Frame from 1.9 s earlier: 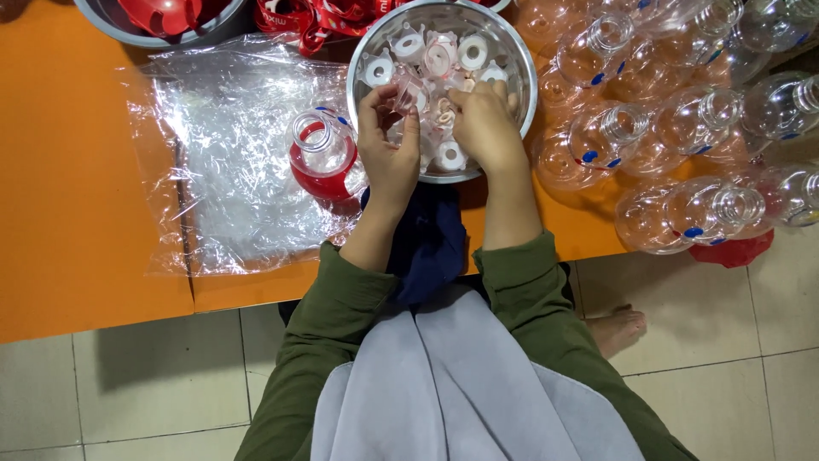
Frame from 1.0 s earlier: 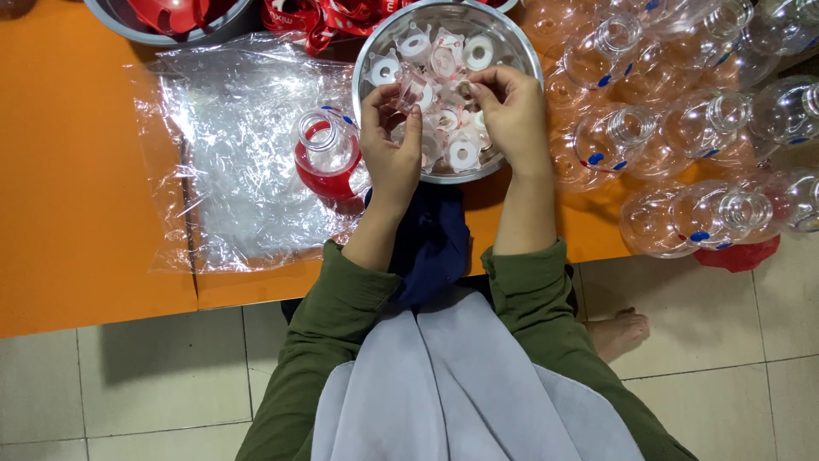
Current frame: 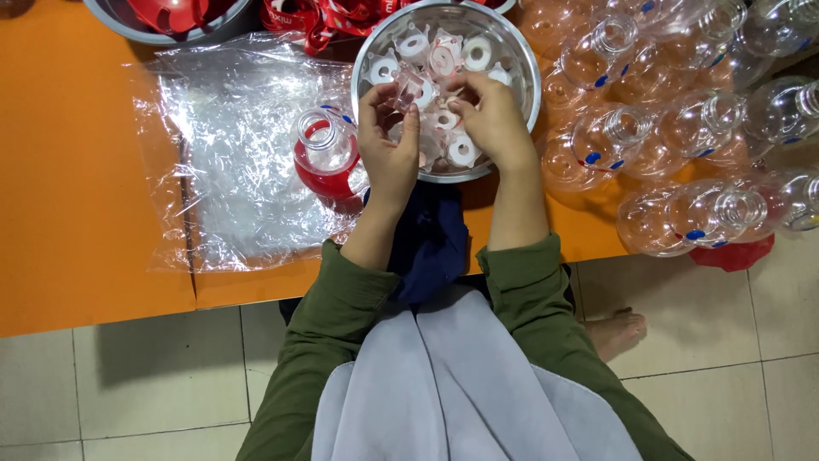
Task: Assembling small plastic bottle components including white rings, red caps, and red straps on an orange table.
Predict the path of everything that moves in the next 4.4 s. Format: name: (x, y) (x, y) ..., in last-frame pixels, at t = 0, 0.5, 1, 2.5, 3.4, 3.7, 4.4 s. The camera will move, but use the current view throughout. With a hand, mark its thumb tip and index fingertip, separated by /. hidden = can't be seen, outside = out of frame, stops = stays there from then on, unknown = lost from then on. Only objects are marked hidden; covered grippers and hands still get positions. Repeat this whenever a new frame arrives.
left hand: (411, 108)/(395, 88) (413, 109)/(397, 88) (415, 109)/(394, 85) (431, 136)/(427, 105) (424, 117)/(416, 92) stops
right hand: (453, 103)/(442, 91) (452, 140)/(438, 130) (442, 152)/(435, 137) (464, 152)/(455, 154) (462, 150)/(453, 131) (455, 139)/(451, 128) (477, 85)/(475, 77)

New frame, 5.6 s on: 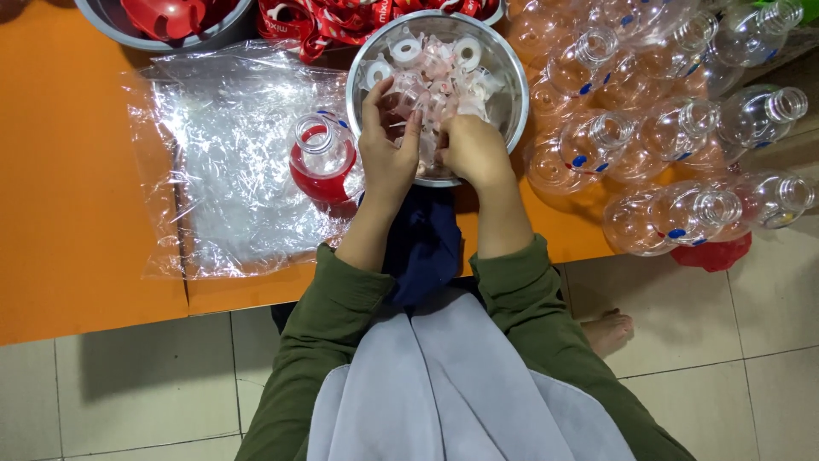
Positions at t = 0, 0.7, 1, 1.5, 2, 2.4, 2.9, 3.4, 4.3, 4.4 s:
translucent pink bottle cap: (403, 100) (423, 106) (420, 107) (417, 106) (416, 109) (418, 108) (416, 108) (412, 109) stops
right hand: (446, 156)/(446, 155) (443, 108)/(454, 97) (437, 120)/(456, 115) (438, 109)/(442, 105) (428, 107)/(428, 101) (427, 108)/(424, 100) (426, 104)/(425, 100) (427, 102)/(421, 98) (419, 121)/(423, 89) (418, 119)/(420, 90)

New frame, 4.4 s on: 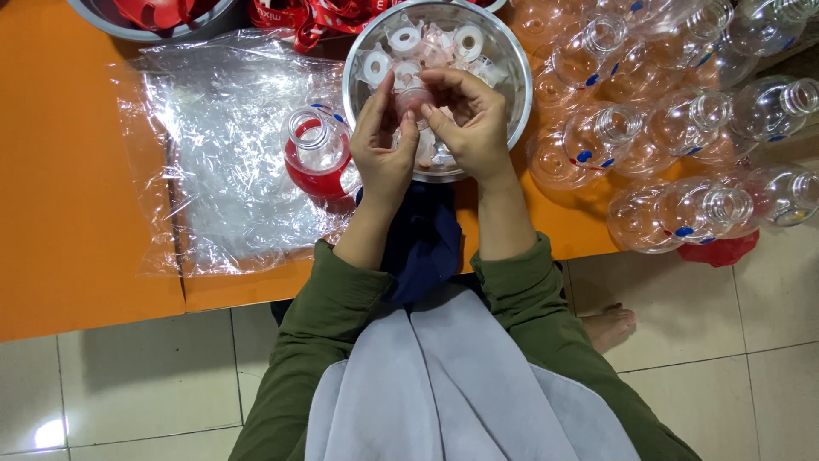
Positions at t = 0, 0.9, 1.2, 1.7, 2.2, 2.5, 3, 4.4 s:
left hand: (409, 112)/(387, 75) (406, 111)/(399, 81) (413, 110)/(401, 79) (422, 117)/(414, 87) (409, 107)/(394, 90) (417, 109)/(411, 93) (413, 111)/(408, 112) (412, 107)/(400, 71)
right hand: (420, 106)/(423, 74) (418, 108)/(413, 77) (416, 105)/(414, 67) (419, 102)/(412, 72) (409, 94)/(407, 85) (416, 99)/(417, 106) (415, 101)/(414, 109) (411, 96)/(409, 99)

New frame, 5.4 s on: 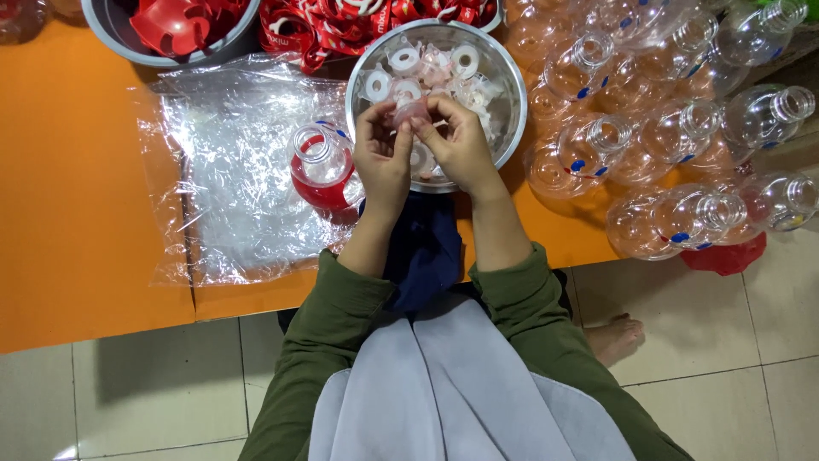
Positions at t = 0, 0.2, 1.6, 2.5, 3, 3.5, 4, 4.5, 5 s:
left hand: (406, 123)/(391, 106) (412, 123)/(400, 109) (398, 121)/(393, 116) (418, 129)/(417, 113) (432, 143)/(387, 111) (433, 146)/(382, 113) (411, 130)/(410, 121) (420, 127)/(415, 119) (422, 121)/(416, 123)
right hand: (407, 118)/(406, 110) (413, 114)/(412, 106) (404, 119)/(408, 80) (437, 99)/(416, 96) (440, 110)/(425, 91) (440, 139)/(416, 100) (417, 120)/(423, 111) (417, 115)/(417, 92) (413, 114)/(420, 100)

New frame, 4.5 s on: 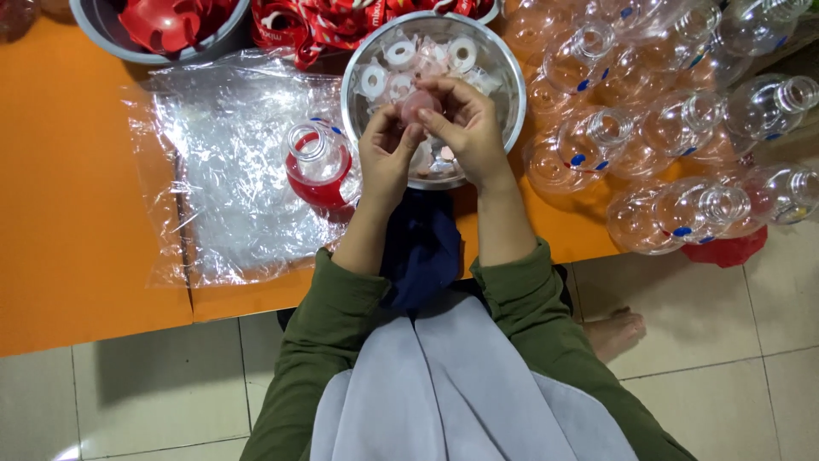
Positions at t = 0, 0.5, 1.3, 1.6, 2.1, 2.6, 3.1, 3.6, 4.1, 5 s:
translucent pink bottle cap: (418, 106) (414, 101) (401, 97) (405, 97) (408, 97) stops
left hand: (420, 126)/(415, 117) (421, 120)/(415, 122) (396, 106)/(398, 110) (397, 105)/(403, 104) (401, 109)/(403, 94) (420, 120)/(408, 104) (417, 119)/(409, 105) (413, 117)/(409, 109) (407, 117)/(406, 108) (404, 116)/(407, 111)
right hand: (416, 114)/(416, 89) (412, 113)/(419, 99) (450, 144)/(436, 140) (464, 154)/(451, 158) (460, 87)/(465, 63) (413, 99)/(409, 93) (422, 98)/(420, 92) (419, 99)/(414, 94) (417, 104)/(409, 94) (419, 104)/(418, 97)

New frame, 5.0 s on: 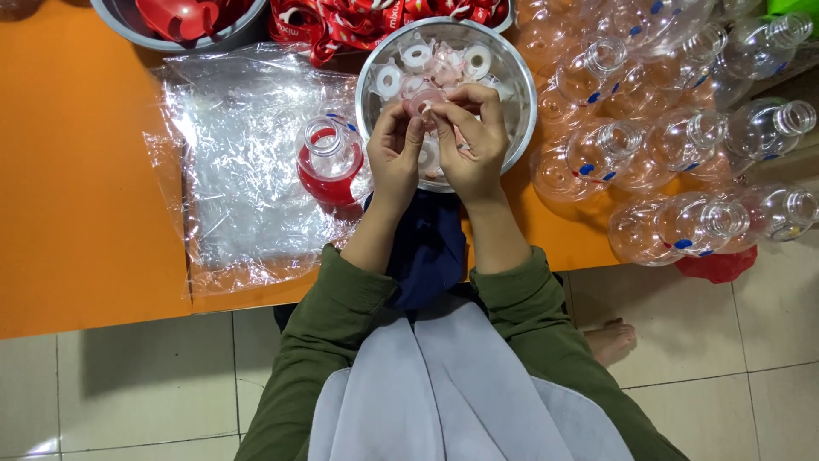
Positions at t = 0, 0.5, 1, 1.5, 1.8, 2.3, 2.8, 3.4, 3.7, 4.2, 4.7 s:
right hand: (434, 107)/(434, 101) (435, 106)/(436, 98) (431, 113)/(425, 108) (440, 115)/(456, 91) (436, 114)/(439, 87) (431, 117)/(434, 92) (437, 119)/(442, 90) (432, 123)/(437, 89) stops

